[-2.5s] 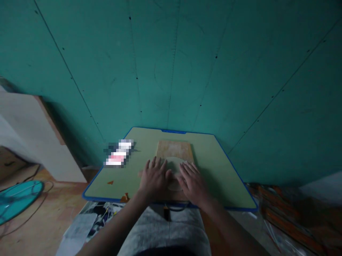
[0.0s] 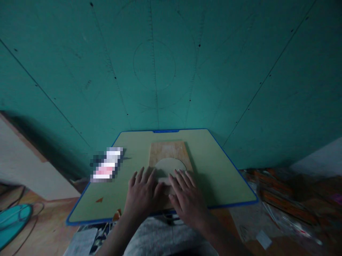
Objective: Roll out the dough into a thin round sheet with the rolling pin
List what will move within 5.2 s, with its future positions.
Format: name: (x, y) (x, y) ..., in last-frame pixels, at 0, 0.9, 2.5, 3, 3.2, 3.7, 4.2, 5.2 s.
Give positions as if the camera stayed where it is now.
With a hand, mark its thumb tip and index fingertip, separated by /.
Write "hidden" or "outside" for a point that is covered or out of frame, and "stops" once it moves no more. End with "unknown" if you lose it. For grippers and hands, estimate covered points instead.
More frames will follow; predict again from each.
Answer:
wooden rolling pin: (161, 183) (164, 162) (166, 165) (166, 162) (166, 156) (167, 165) (165, 174) (167, 174)
left hand: (160, 182)/(156, 171) (161, 150)/(158, 148) (161, 151)/(160, 152) (165, 154)/(161, 156) (163, 145)/(159, 146) (165, 164)/(160, 158) (159, 163)/(159, 162) (162, 161)/(158, 155)
right hand: (170, 194)/(168, 175) (172, 151)/(172, 149) (175, 150)/(173, 148) (174, 153)/(172, 150) (172, 145)/(172, 144) (174, 161)/(174, 155) (178, 161)/(177, 166) (179, 154)/(176, 152)

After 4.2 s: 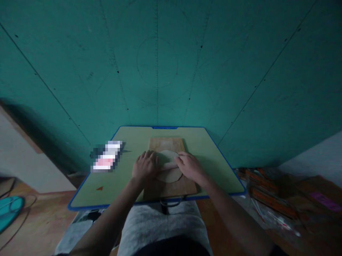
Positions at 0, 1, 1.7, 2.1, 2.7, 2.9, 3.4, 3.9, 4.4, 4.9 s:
wooden rolling pin: (163, 167) (164, 167) (161, 168) (157, 172) (145, 169) (109, 169) (120, 170) (131, 168) (149, 163) (148, 170)
round sheet of dough: (168, 166) (169, 167) (169, 167) (168, 164) (168, 167) (168, 165) (173, 173) (169, 182) stops
left hand: (157, 157)/(157, 156) (160, 155)/(157, 149) (157, 157)/(154, 151) (151, 161)/(153, 152) (128, 188)/(127, 185) (121, 190)/(116, 191) (126, 192)/(124, 190) (132, 188)/(129, 190) (141, 179)/(136, 184) (139, 187)/(134, 192)
right hand: (176, 155)/(174, 160) (177, 149)/(174, 147) (174, 152)/(170, 151) (161, 178)/(162, 162) (181, 145)/(174, 142) (168, 154)/(162, 150) (174, 169)/(175, 160) (174, 197)/(174, 174) (165, 196)/(167, 173) (174, 201)/(166, 192)

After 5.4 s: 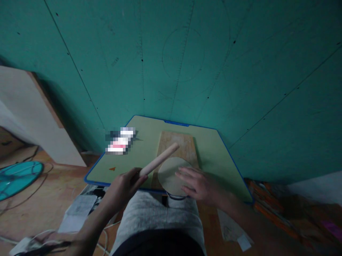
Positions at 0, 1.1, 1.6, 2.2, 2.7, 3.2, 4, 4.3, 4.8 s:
wooden rolling pin: (156, 162) (169, 162) (169, 154) (171, 163) (180, 160) (176, 162) (174, 161) (181, 155) (176, 164)
round sheet of dough: (175, 176) (176, 169) (175, 171) (174, 168) (174, 170) (173, 169) (171, 167) (172, 170) (175, 168)
left hand: (146, 176)/(141, 181) (153, 170)/(152, 169) (168, 147)/(163, 140) (165, 164)/(165, 159) (183, 149)/(178, 144) (177, 149)/(175, 143) (174, 149)/(175, 143) (183, 143)/(185, 142) (172, 160)/(172, 149)
right hand: (181, 185)/(174, 174) (193, 146)/(188, 144) (177, 144)/(178, 140) (181, 174)/(182, 161) (185, 156)/(187, 149) (176, 165)/(181, 153) (172, 170)/(177, 155) (185, 154)/(191, 147) (180, 167)/(183, 156)

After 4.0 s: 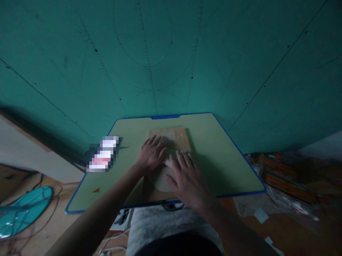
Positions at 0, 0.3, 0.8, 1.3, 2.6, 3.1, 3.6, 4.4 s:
wooden rolling pin: (168, 162) (177, 153) (171, 165) (161, 165) (169, 176) (174, 175) (173, 175) (171, 177)
round sheet of dough: (166, 171) (169, 171) (170, 170) (173, 172) (171, 170) (170, 168) (169, 170) (168, 170)
left hand: (166, 148)/(167, 141) (176, 139)/(179, 137) (165, 162)/(164, 150) (157, 181)/(161, 164) (151, 178)/(155, 168) (160, 155)/(163, 149) (161, 158)/(163, 152) (163, 156)/(165, 150)
right hand: (166, 174)/(170, 156) (179, 152)/(186, 141) (175, 168)/(177, 154) (154, 144)/(151, 138) (167, 150)/(161, 146) (183, 159)/(179, 150) (184, 159)/(180, 151) (185, 166)/(176, 157)

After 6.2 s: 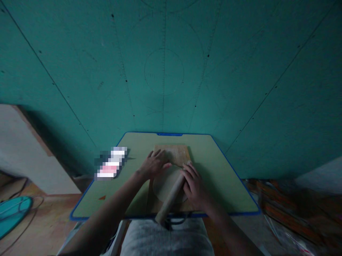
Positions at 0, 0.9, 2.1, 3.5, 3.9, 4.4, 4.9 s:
wooden rolling pin: (174, 192) (159, 179) (172, 166) (173, 189) (188, 178) (173, 191) (180, 191)
left hand: (169, 165)/(169, 160) (158, 185)/(155, 174) (169, 154)/(166, 152) (171, 175)/(173, 163) (198, 165)/(197, 157) (179, 178)/(184, 168) (194, 179)/(194, 173)
right hand: (186, 182)/(178, 172) (158, 162)/(157, 156) (175, 161)/(177, 156) (161, 227)/(159, 206) (194, 199)/(185, 182) (157, 234)/(152, 229) (176, 231)/(168, 226)

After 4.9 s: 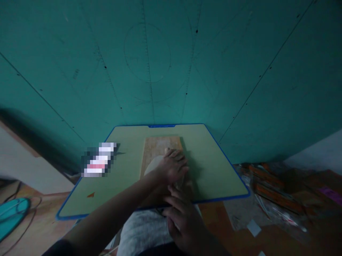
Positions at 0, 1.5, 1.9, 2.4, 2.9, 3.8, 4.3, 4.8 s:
wooden rolling pin: (173, 181) (183, 166) (167, 177) (181, 163) (170, 174) (174, 166) (178, 155) (175, 156)
round sheet of dough: (164, 176) (165, 176) (166, 174) (165, 175) (165, 172) (166, 169) (167, 166) (166, 169)
left hand: (187, 168)/(187, 163) (188, 151)/(187, 144) (163, 184)/(165, 167) (186, 151)/(184, 148) (172, 166)/(171, 160) (174, 160)/(175, 154) (179, 146)/(179, 146) (176, 142)/(177, 140)
right hand: (169, 220)/(160, 216) (194, 173)/(193, 167) (174, 191)/(172, 177) (187, 158)/(192, 155) (175, 177)/(180, 164) (175, 171)/(181, 158) (180, 154)/(183, 149) (179, 149)/(184, 145)

